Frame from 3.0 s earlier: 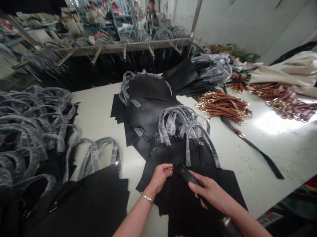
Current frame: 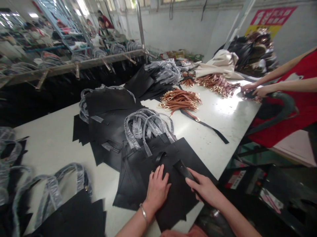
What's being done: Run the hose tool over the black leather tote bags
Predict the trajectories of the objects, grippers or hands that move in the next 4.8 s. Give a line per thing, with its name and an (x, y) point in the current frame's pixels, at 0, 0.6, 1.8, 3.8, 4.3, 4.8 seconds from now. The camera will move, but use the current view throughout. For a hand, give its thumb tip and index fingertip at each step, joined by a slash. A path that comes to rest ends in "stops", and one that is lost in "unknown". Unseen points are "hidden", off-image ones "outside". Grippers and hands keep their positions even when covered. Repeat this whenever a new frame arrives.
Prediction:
black hose tool with flat nozzle: (191, 179) (193, 168) (177, 167) hidden (171, 176) (156, 169)
black leather tote bag: (173, 184) (170, 180) (168, 185) (145, 190) outside outside
left hand: (168, 183)/(170, 175) (172, 182)/(164, 156) (158, 170)/(155, 152) (112, 183)/(111, 185) outside (147, 178)/(147, 168)
right hand: (187, 177)/(185, 168) (183, 157)/(182, 156) (169, 161)/(168, 159) unknown

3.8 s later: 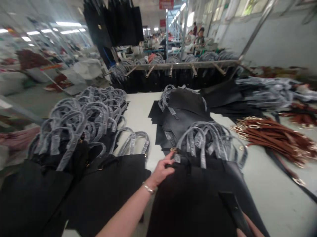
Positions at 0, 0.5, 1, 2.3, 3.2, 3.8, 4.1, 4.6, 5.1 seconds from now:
black hose tool with flat nozzle: hidden (232, 219) (215, 193) (189, 178) (188, 169) (192, 183) (192, 182) (193, 173) (198, 184)
black leather tote bag: (198, 203) (108, 188) (109, 175) stops
black leather tote bag: hidden (204, 196) (204, 196) (208, 199) (208, 196) (214, 195) (215, 196) (217, 198) (218, 201)
left hand: (175, 170)/(173, 170) (103, 154)/(98, 152) (195, 190)/(199, 181) (200, 205)/(201, 197) (197, 200)/(200, 191) (179, 165)/(176, 166) (175, 154)/(176, 158) (177, 164)/(177, 164) (178, 163)/(178, 160)

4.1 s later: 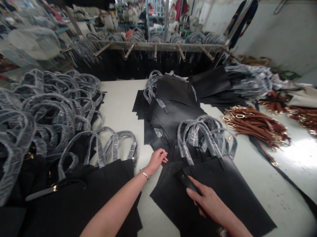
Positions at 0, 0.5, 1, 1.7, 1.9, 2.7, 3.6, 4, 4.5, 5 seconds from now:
black hose tool with flat nozzle: (191, 188) (191, 179) (198, 191) (194, 192) (192, 189) (197, 189) (205, 190) (197, 192) (197, 185) (217, 195)
black leather tote bag: (214, 197) (216, 198) (217, 201) (217, 203) (216, 203) (220, 202) (218, 202) (219, 203) stops
left hand: (169, 155)/(170, 159) (171, 166)/(171, 165) (173, 164)/(171, 161) (176, 172)/(174, 166) (176, 173)/(174, 166) (178, 174)/(174, 166) (176, 171)/(170, 168) (182, 180)/(181, 178) (183, 180)/(182, 179) (192, 184)/(186, 174)
right hand: (189, 188)/(186, 177) (189, 184)/(188, 170) (196, 196)/(194, 181) (193, 194)/(187, 178) (191, 192)/(186, 176) (194, 188)/(188, 173) (204, 191)/(198, 177) (195, 194)/(189, 179) (194, 184)/(191, 170) (213, 192)/(208, 179)

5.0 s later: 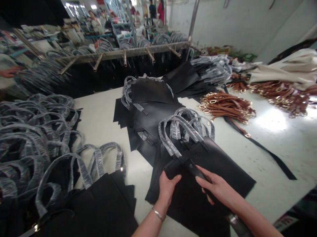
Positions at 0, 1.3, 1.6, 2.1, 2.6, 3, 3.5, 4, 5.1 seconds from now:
black hose tool with flat nozzle: (201, 178) (232, 182) (222, 182) (228, 173) (237, 184) (247, 182) outside outside (226, 192)
black leather tote bag: (204, 184) (190, 194) (191, 196) (190, 199) (190, 199) (190, 199) (198, 210) (205, 214) (200, 214)
left hand: (180, 175)/(174, 167) (161, 172)/(160, 160) (166, 169)/(168, 156) (192, 174)/(195, 164) (193, 180)/(196, 170) (193, 180)/(196, 169) (185, 155)/(180, 151) (195, 168)/(196, 166) (207, 173)/(210, 176)
right hand: (195, 176)/(192, 166) (224, 172)/(220, 163) (216, 172)/(211, 166) (221, 163)/(217, 157) (229, 170)/(226, 172) (239, 167)/(233, 164) outside outside/(267, 227) (230, 197)/(218, 176)

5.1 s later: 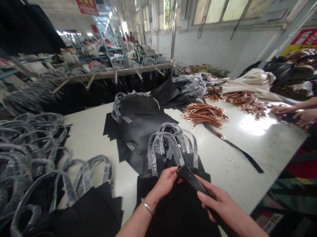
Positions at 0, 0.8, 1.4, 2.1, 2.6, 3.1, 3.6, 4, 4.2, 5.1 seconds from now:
black hose tool with flat nozzle: (196, 186) (201, 198) (190, 201) (194, 190) (229, 199) (228, 196) (237, 191) (254, 195) (223, 195) (190, 195)
black leather tote bag: (171, 205) (169, 215) (170, 214) (171, 212) (174, 207) (175, 206) (194, 213) (203, 205) (192, 204) (197, 206)
left hand: (182, 172)/(186, 175) (175, 190)/(175, 203) (178, 196)/(175, 195) (173, 195)/(176, 186) (186, 176)/(183, 170) (186, 176)/(184, 170) (173, 164)/(172, 179) (175, 164)/(172, 169) (173, 180)/(169, 177) (172, 185)/(171, 186)
right hand: (196, 188)/(192, 174) (202, 203)/(200, 189) (192, 204)/(187, 191) (195, 194)/(193, 183) (222, 187)/(220, 186) (220, 183)/(218, 183) (232, 185)/(232, 178) (247, 190)/(248, 180) (223, 201)/(221, 185) (193, 200)/(190, 185)

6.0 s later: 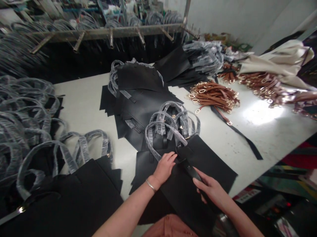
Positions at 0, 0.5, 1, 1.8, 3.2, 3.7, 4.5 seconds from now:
black hose tool with flat nozzle: (193, 174) (203, 169) (211, 172) (193, 194) (191, 176) (193, 173) (197, 169)
black leather tote bag: (193, 182) (193, 181) (192, 186) (194, 183) (193, 183) (178, 162) (88, 205)
left hand: (174, 163)/(178, 158) (171, 165)/(180, 158) (172, 166)/(181, 158) (175, 162)/(179, 157) (162, 161)/(158, 154) (145, 149)/(143, 147) (156, 169)/(160, 162)
right hand: (193, 178)/(191, 167) (201, 169)/(200, 160) (206, 162)/(204, 158) (194, 197)/(189, 182) (191, 181)/(190, 169) unknown

